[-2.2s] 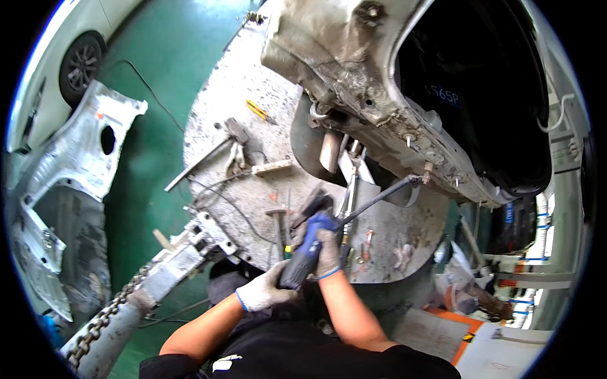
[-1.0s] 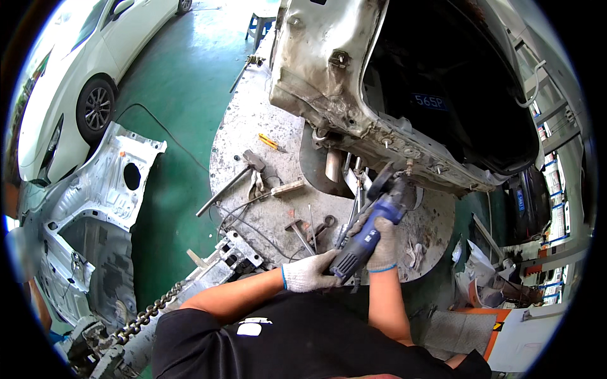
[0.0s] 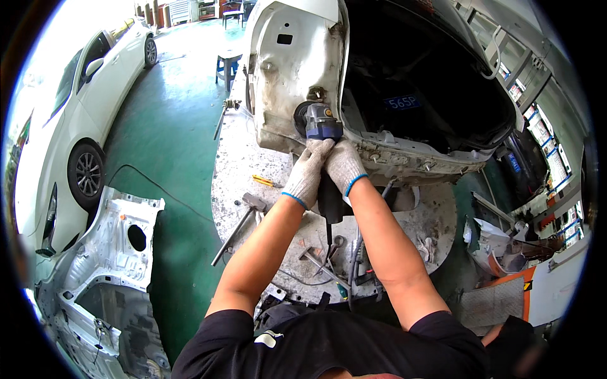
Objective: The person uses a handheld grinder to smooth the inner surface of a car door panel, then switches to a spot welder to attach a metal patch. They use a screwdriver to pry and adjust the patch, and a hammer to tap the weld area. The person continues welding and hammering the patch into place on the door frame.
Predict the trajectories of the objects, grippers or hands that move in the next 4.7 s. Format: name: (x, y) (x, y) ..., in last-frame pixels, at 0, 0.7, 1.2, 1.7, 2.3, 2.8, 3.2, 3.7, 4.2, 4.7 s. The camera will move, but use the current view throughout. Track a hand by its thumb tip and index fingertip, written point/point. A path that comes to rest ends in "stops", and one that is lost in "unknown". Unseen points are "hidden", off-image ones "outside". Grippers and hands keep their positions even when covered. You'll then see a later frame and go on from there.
blue and black angle grinder: (325, 152) (333, 150) (332, 149) (335, 150) (341, 154) (337, 148) (331, 153) (334, 147) stops
left hand: (327, 143)/(332, 142) (335, 140)/(338, 139) (338, 141)/(339, 144) (344, 142)/(335, 150) (346, 142)/(342, 155) (342, 138)/(340, 145) (327, 142)/(335, 144) (328, 138)/(338, 139) (333, 133)/(342, 133) (329, 137)/(336, 137)
right hand: (312, 149)/(315, 149) (320, 144)/(327, 143) (321, 143)/(323, 146) (327, 138)/(326, 145) (335, 143)/(330, 148) (330, 141)/(327, 147) (318, 144)/(329, 144) stops

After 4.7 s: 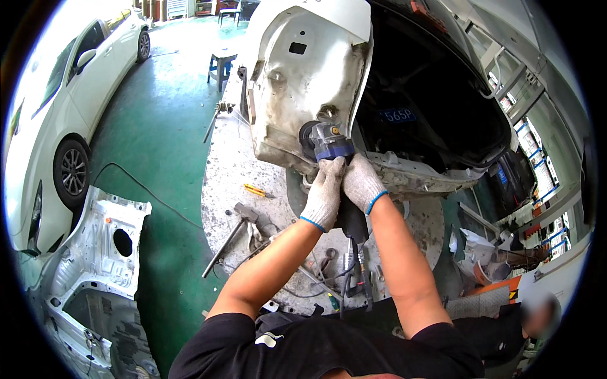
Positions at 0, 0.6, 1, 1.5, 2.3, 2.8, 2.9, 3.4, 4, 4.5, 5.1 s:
blue and black angle grinder: (340, 169) (344, 163) (347, 169) (342, 164) (340, 168) (338, 168) (341, 167) (352, 180) (352, 170) (350, 169) (327, 266)
left hand: (336, 159)/(341, 157) (342, 151)/(349, 153) (346, 157)/(353, 162) (341, 153)/(347, 158) (344, 162)/(344, 158) (342, 161)/(342, 160) (343, 161)/(344, 161) (369, 182)/(339, 177) (365, 165)/(331, 166) (367, 164)/(338, 165) (346, 293)/(318, 269)
right hand: (326, 165)/(335, 161) (336, 158)/(340, 159) (334, 161)/(337, 163) (329, 155)/(336, 159) (330, 163)/(333, 160) (325, 160)/(329, 158) (329, 160)/(333, 161) (347, 168)/(338, 168) (356, 149)/(335, 152) (354, 148)/(335, 153) (311, 256)/(307, 264)

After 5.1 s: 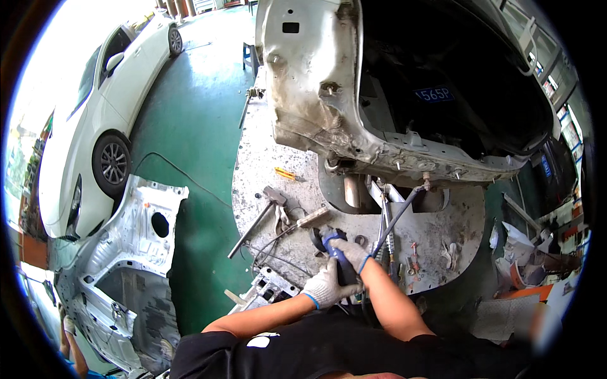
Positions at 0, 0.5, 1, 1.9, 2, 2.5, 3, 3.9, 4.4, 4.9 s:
blue and black angle grinder: (340, 256) (324, 264) (267, 234) (245, 204) stops
left hand: (358, 287)/(334, 258) (337, 284)/(330, 274) (284, 246)/(279, 247) (246, 215)/(240, 216) (247, 218)/(238, 215) (248, 226)/(233, 223) (383, 187)/(394, 195) (404, 176)/(411, 182) (363, 156)/(361, 152) (329, 102)/(319, 96)
right hand: (331, 242)/(328, 251) (319, 252)/(319, 255) (374, 178)/(373, 173) (424, 133)/(426, 131) (423, 131)/(424, 130) (423, 130)/(423, 128) (423, 130)/(423, 129) (417, 142)/(415, 134) (416, 130)/(417, 131) (416, 130)/(418, 131)

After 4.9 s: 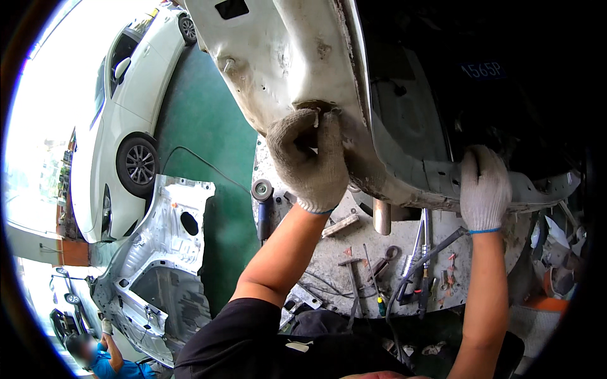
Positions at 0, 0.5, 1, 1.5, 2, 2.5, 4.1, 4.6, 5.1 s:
black spot welder gun with red trigger: (424, 297) (424, 297) (424, 297) (424, 297) (424, 297) (424, 297) (411, 285) (422, 316) (433, 378)
chrome slide hammer with brass tip: (427, 251) (427, 251) (427, 251) (427, 251) (427, 251) (427, 251) (410, 240) (428, 272) (431, 329)
left hand: (327, 122)/(306, 117) (319, 120)/(293, 120) (315, 124)/(291, 124) (328, 118)/(294, 101) (362, 164)/(335, 140) (371, 177)/(339, 136) (280, 327)/(276, 323) (319, 312)/(314, 308) (445, 314)/(446, 319)
right hand: (472, 155)/(474, 153) (472, 156)/(473, 150) (473, 157)/(474, 152) (471, 152)/(472, 148) (475, 148)/(477, 145) (476, 149)/(477, 144) (402, 280)/(397, 285) (416, 321)/(414, 324) outside/(413, 378)

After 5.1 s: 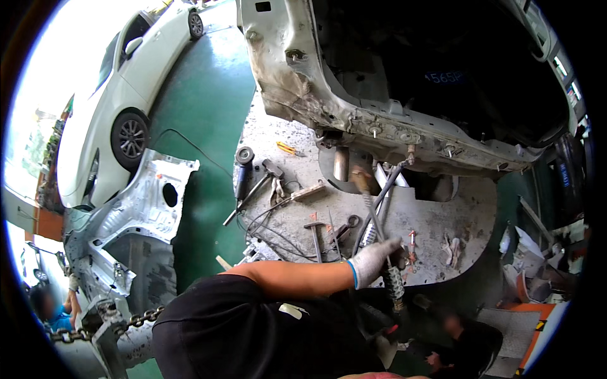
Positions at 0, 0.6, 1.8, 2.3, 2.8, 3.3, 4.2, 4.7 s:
black spot welder gun with red trigger: (403, 334) (353, 305) (404, 304) (401, 311) (401, 307) (397, 309) (384, 376) (402, 344)
chrome slide hammer with brass tip: (392, 275) (369, 224) hidden hidden hidden hidden hidden hidden
thin metal rod strung with copper tabs: (413, 246) (413, 246) (413, 246) (404, 246) (411, 246) (397, 236) (396, 232) (412, 269)
left hand: (399, 240)/(402, 250) (360, 138)/(341, 175) (299, 265)/(297, 263) (404, 232)/(403, 223) (407, 229)/(408, 224) (393, 211)/(391, 213) (394, 213)/(392, 214) (395, 270)/(394, 271)
right hand: (380, 336)/(381, 335) (348, 315)/(358, 305) (374, 318)/(371, 312) (371, 324)/(369, 318) (371, 318)/(370, 312) (371, 311)/(368, 310) (363, 373)/(359, 367) (380, 335)/(375, 334)

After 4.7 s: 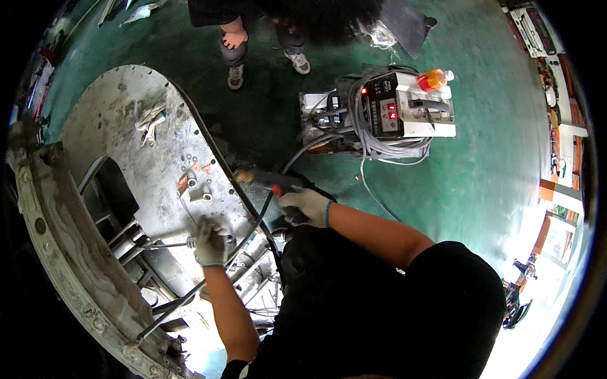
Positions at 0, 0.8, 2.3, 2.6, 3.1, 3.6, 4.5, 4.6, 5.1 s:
black spot welder gun with red trigger: (275, 181) (256, 233) (233, 245) (229, 306) outside outside outside outside (195, 327)
left hand: (202, 225)/(204, 217) (236, 227)/(231, 225) (222, 255)/(219, 250) (208, 313)/(196, 297) outside/(208, 369) outside outside outside (221, 369)/(220, 367)
right hand: (281, 200)/(283, 204) (380, 146)/(384, 139) (318, 176)/(323, 167) (233, 289)/(234, 303) (206, 378)/(189, 375) outside outside outside (214, 331)/(211, 325)

